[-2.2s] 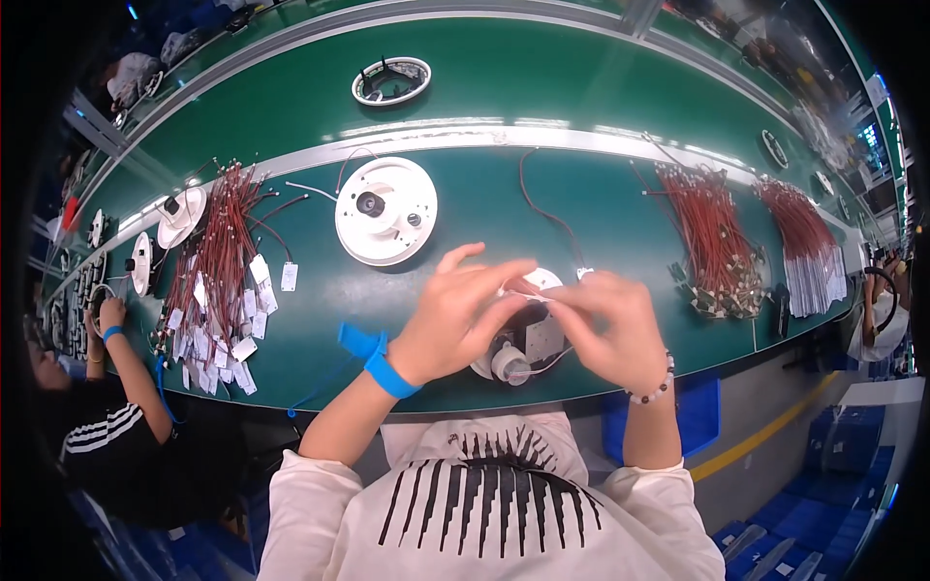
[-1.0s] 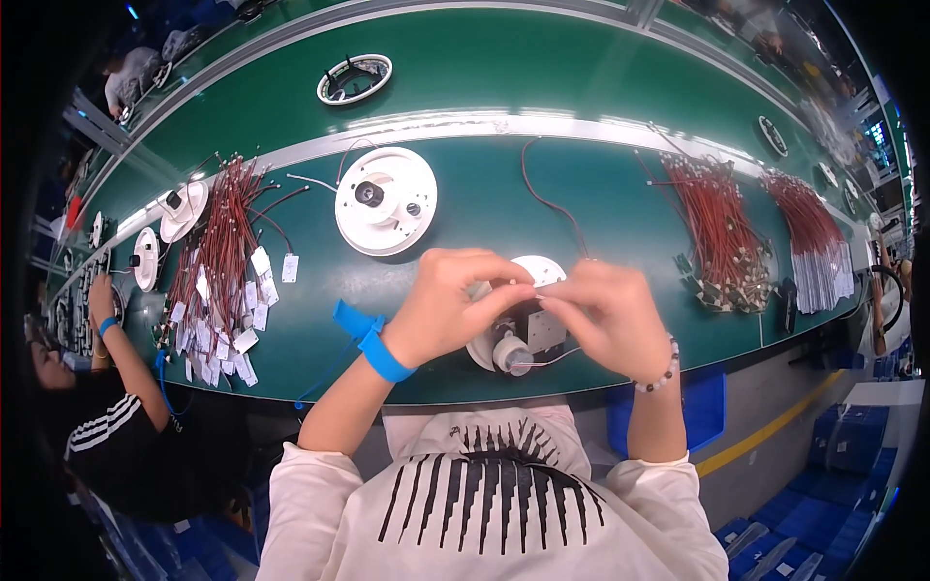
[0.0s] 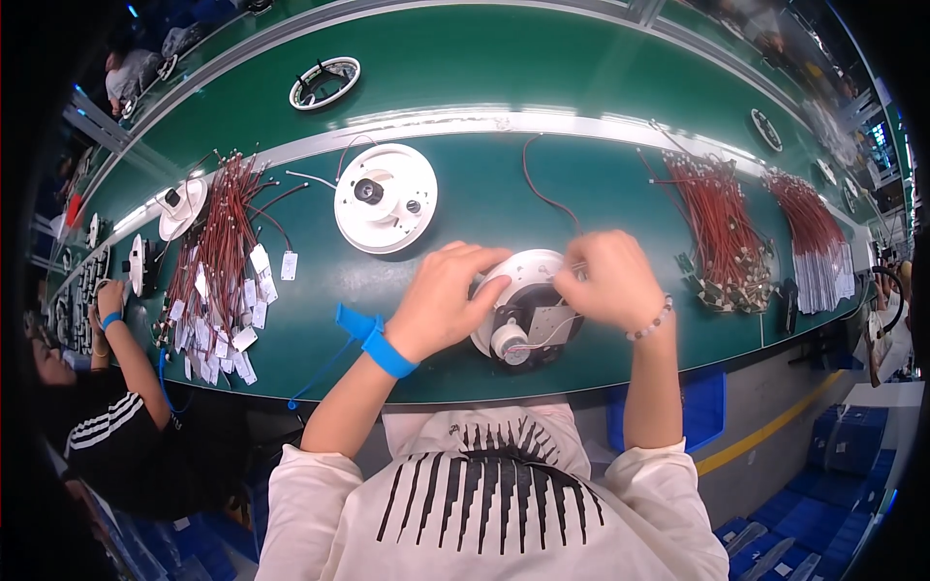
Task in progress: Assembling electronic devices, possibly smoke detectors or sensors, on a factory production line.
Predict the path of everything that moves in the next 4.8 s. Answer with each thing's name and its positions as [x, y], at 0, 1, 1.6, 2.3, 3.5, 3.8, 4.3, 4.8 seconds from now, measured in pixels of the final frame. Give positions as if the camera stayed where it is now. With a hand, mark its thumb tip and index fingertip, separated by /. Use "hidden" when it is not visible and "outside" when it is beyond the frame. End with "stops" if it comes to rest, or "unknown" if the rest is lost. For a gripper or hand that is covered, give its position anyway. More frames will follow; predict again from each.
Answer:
white round housing with motor and black bracket: [526, 308] [520, 307] [519, 308] [524, 311] [531, 347] [537, 356] [538, 326] [538, 326]
red and black wire with white label: [549, 200] [549, 200] [549, 200] [549, 200] [549, 200] [549, 200] [560, 201] [387, 255]
right hand: [569, 273]/[577, 270] [567, 285]/[571, 286] [561, 285]/[563, 283] [548, 279]/[554, 282] [562, 291]/[559, 314] [560, 298]/[566, 321] [586, 225]/[597, 228] [554, 287]/[567, 283]

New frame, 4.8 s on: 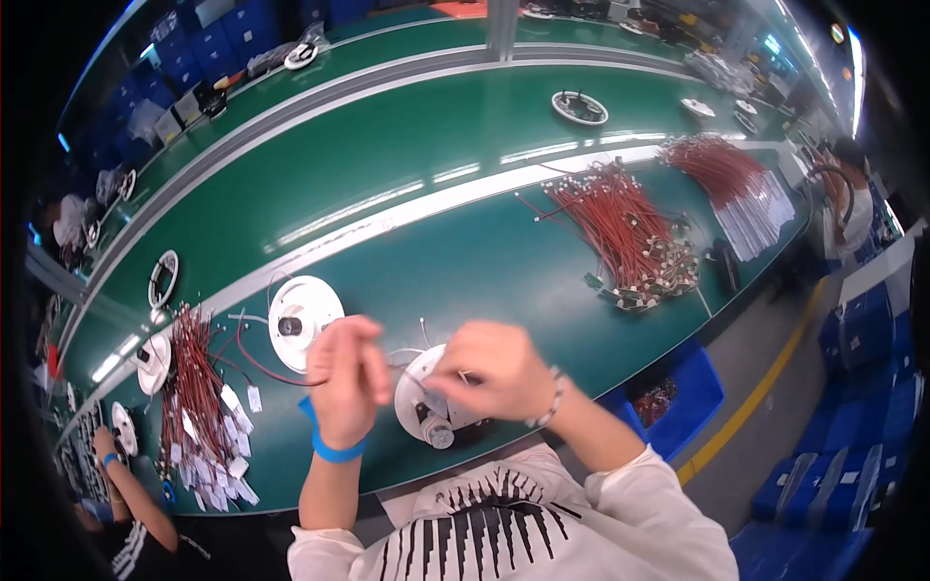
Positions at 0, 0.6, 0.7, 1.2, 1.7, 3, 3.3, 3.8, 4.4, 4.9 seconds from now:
white round housing with motor and black bracket: [440, 395] [440, 395] [440, 395] [440, 395] [440, 395] [440, 395] [440, 395] [440, 395] [453, 391] [458, 388]
red and black wire with white label: [302, 383] [265, 409] [236, 386] [439, 419] [426, 442] [434, 375] [413, 403] [432, 372] [480, 356] [477, 350]
red wire with small circuit board: hidden [604, 158] [644, 116] [523, 424] [463, 477] [463, 364] [453, 367] [449, 368] [495, 353] [493, 346]
left hand: [342, 336]/[372, 326] [235, 409]/[228, 365] [223, 407]/[213, 357] [374, 409]/[355, 374] [409, 379]/[424, 349] [435, 379]/[435, 347] [442, 386]/[439, 357] [430, 376]/[427, 362] [427, 342]/[442, 342] [428, 341]/[443, 340]
right hand: [449, 363]/[456, 356] [602, 132]/[601, 135] [665, 98]/[664, 100] [510, 371]/[511, 373] [458, 452]/[468, 463] [473, 375]/[434, 336] [472, 375]/[433, 328] [470, 371]/[451, 353] [484, 356]/[487, 351] [477, 347]/[485, 349]

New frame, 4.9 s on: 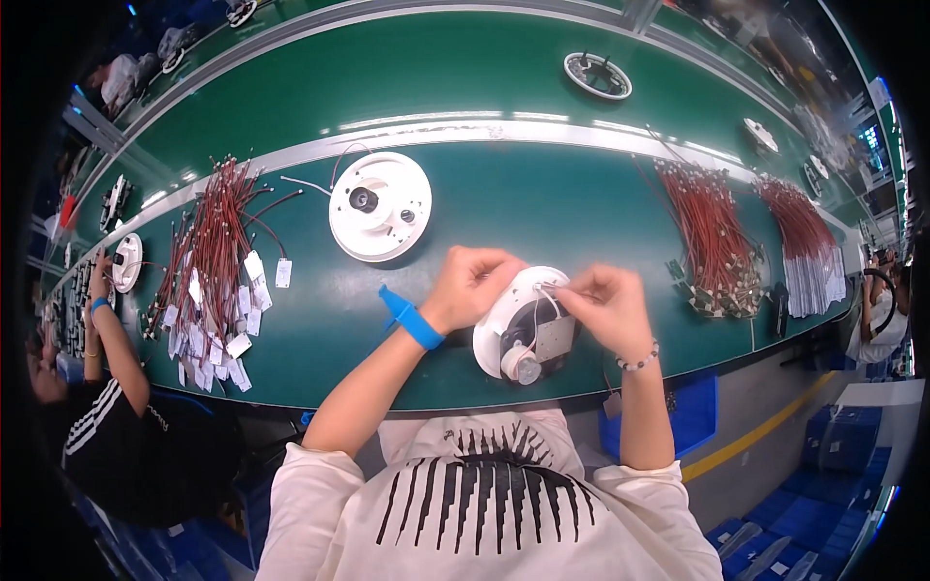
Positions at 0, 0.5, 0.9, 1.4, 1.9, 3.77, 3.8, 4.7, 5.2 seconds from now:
white round housing with motor and black bracket: [525, 325] [532, 323] [530, 324] [537, 327] [531, 323] [551, 326] [556, 325] [331, 369] [163, 235]
red and black wire with white label: [570, 292] [585, 289] [575, 289] [569, 285] [542, 295] [449, 272] [452, 272] hidden hidden
red wire with small circuit board: [578, 295] [594, 292] [584, 291] [577, 286] [548, 298] [472, 279] [482, 280] hidden hidden
left hand: [515, 266]/[527, 270] [515, 262]/[529, 269] [523, 269]/[528, 271] [528, 271]/[530, 271] [502, 293]/[525, 288] [335, 258]/[341, 237] [333, 254]/[338, 225] [333, 333]/[320, 331] [162, 241]/[159, 247]
right hand: [562, 289]/[567, 294] [572, 291]/[578, 287] [565, 294]/[573, 293] [555, 291]/[557, 284] [555, 294]/[549, 278] [553, 271]/[539, 275] [556, 268]/[543, 274] [549, 299]/[543, 292] [540, 300]/[537, 296]

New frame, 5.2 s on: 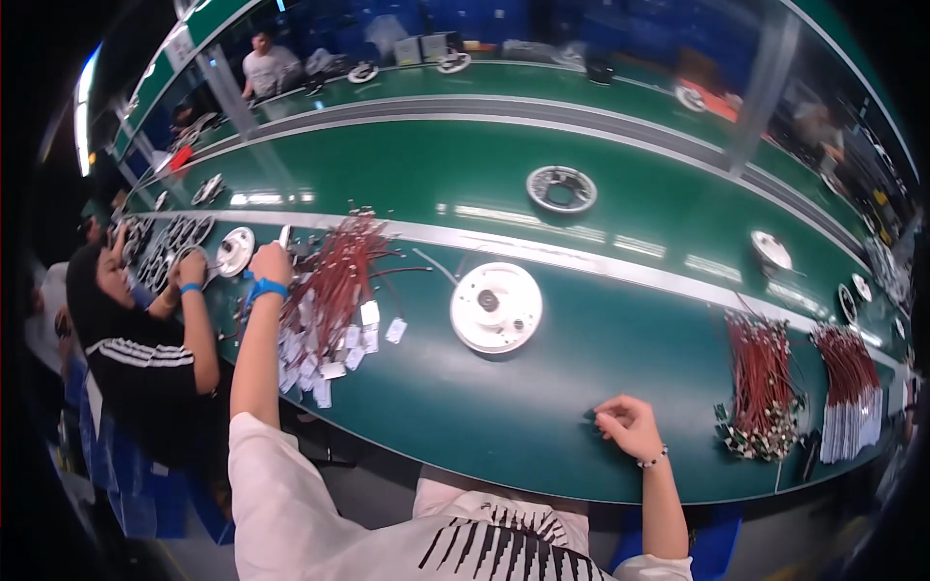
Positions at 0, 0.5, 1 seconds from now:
white round housing with motor and black bracket: [285, 247] [313, 250] [313, 250]
white round housing with black center module: [770, 250] [770, 250] [756, 236]
left hand: [283, 251]/[277, 254] [391, 304]/[391, 283] [385, 343]/[386, 322]
right hand: [598, 415]/[596, 411] [703, 288]/[702, 282] [735, 250]/[737, 247]

